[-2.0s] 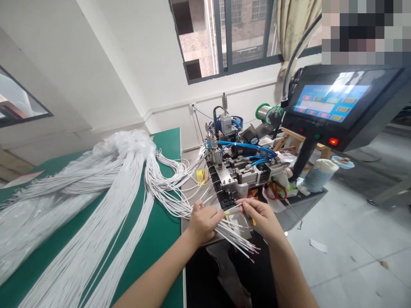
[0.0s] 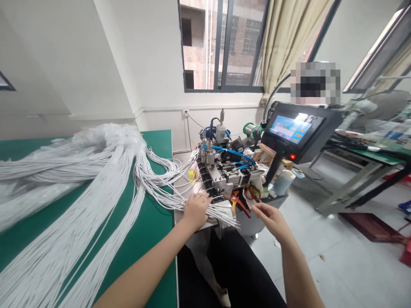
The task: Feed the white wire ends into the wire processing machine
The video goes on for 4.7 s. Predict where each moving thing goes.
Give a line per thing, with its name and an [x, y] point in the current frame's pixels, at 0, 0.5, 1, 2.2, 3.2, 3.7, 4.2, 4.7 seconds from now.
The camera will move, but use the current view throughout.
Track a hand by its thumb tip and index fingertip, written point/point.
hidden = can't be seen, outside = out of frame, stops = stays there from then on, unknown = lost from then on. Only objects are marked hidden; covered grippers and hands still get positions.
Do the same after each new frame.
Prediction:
left hand: [204, 210]/[213, 199] [201, 209]/[212, 198] [202, 207]/[214, 197] [203, 205]/[213, 197] [203, 206]/[212, 196] [208, 201]/[215, 193] [209, 200]/[212, 201] [202, 205]/[213, 200]
right hand: [252, 207]/[252, 212] [258, 217]/[257, 221] [229, 198]/[229, 204] [226, 192]/[227, 198] [234, 194]/[234, 201] [227, 200]/[224, 202] [227, 194]/[224, 197] [227, 197]/[225, 198]

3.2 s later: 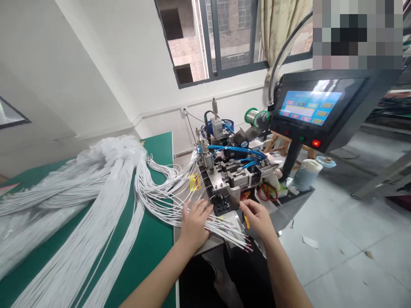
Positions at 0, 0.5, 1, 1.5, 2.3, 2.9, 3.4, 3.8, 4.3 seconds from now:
single white wire: hidden [221, 215] [220, 211] [223, 210] [223, 205] [220, 203] hidden hidden hidden
single white wire: hidden hidden hidden hidden hidden hidden [226, 226] [224, 209] [224, 206]
right hand: [240, 203]/[242, 212] [230, 215]/[228, 217] [230, 206]/[228, 209] [232, 208]/[230, 209] [230, 201]/[234, 207] [238, 201]/[240, 211] [236, 227]/[238, 231] [234, 203]/[235, 208] [232, 201]/[233, 207]

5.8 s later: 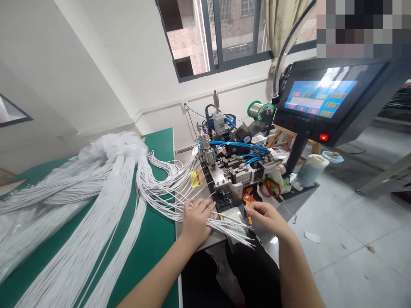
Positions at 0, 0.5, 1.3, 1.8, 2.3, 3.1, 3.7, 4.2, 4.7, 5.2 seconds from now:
single white wire: hidden [233, 214] [227, 208] [227, 202] [224, 203] hidden hidden hidden hidden hidden
right hand: [246, 208]/[252, 220] [251, 216]/[252, 223] [239, 201]/[235, 204] [235, 200]/[236, 204] [231, 197]/[236, 204] [247, 204]/[248, 211] outside/[246, 301] unknown

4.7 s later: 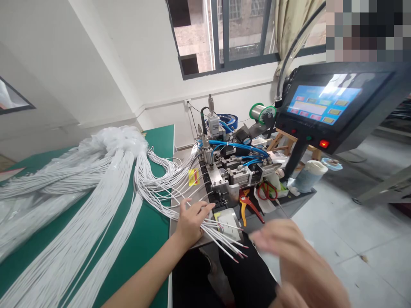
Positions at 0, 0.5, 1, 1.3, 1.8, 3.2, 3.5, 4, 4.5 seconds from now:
single white wire: hidden [226, 218] [220, 205] [221, 203] [219, 203] hidden hidden hidden hidden
single white wire: hidden hidden hidden hidden hidden [217, 210] [218, 206] [219, 206] [223, 202]

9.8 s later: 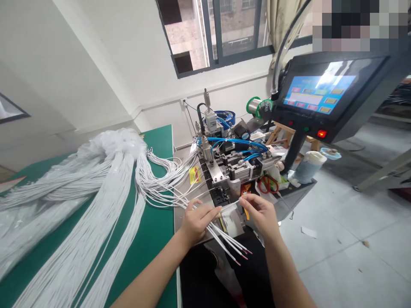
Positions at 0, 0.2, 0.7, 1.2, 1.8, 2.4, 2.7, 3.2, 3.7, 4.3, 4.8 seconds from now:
single white wire: [230, 204] [229, 204] [225, 202] [223, 198] [222, 199] hidden hidden hidden hidden hidden hidden
single white wire: hidden hidden hidden hidden hidden hidden hidden [216, 237] [229, 206] [227, 207] [227, 202]
left hand: [215, 215]/[222, 208] [214, 214]/[220, 209] [210, 209]/[217, 206] [209, 209]/[217, 201] [208, 208]/[216, 203] [206, 208]/[215, 198] [208, 208]/[215, 200] [209, 211]/[217, 205] [216, 218]/[221, 209] [212, 214]/[217, 210] [211, 213]/[219, 206]
right hand: [242, 201]/[241, 202] [240, 199]/[237, 199] [236, 198]/[233, 199] [232, 194]/[232, 198] [231, 194]/[234, 201] [234, 224]/[227, 220] [225, 240]/[216, 242] [222, 233]/[211, 233] [239, 202]/[237, 203] [240, 199]/[236, 204] [238, 199]/[234, 199]

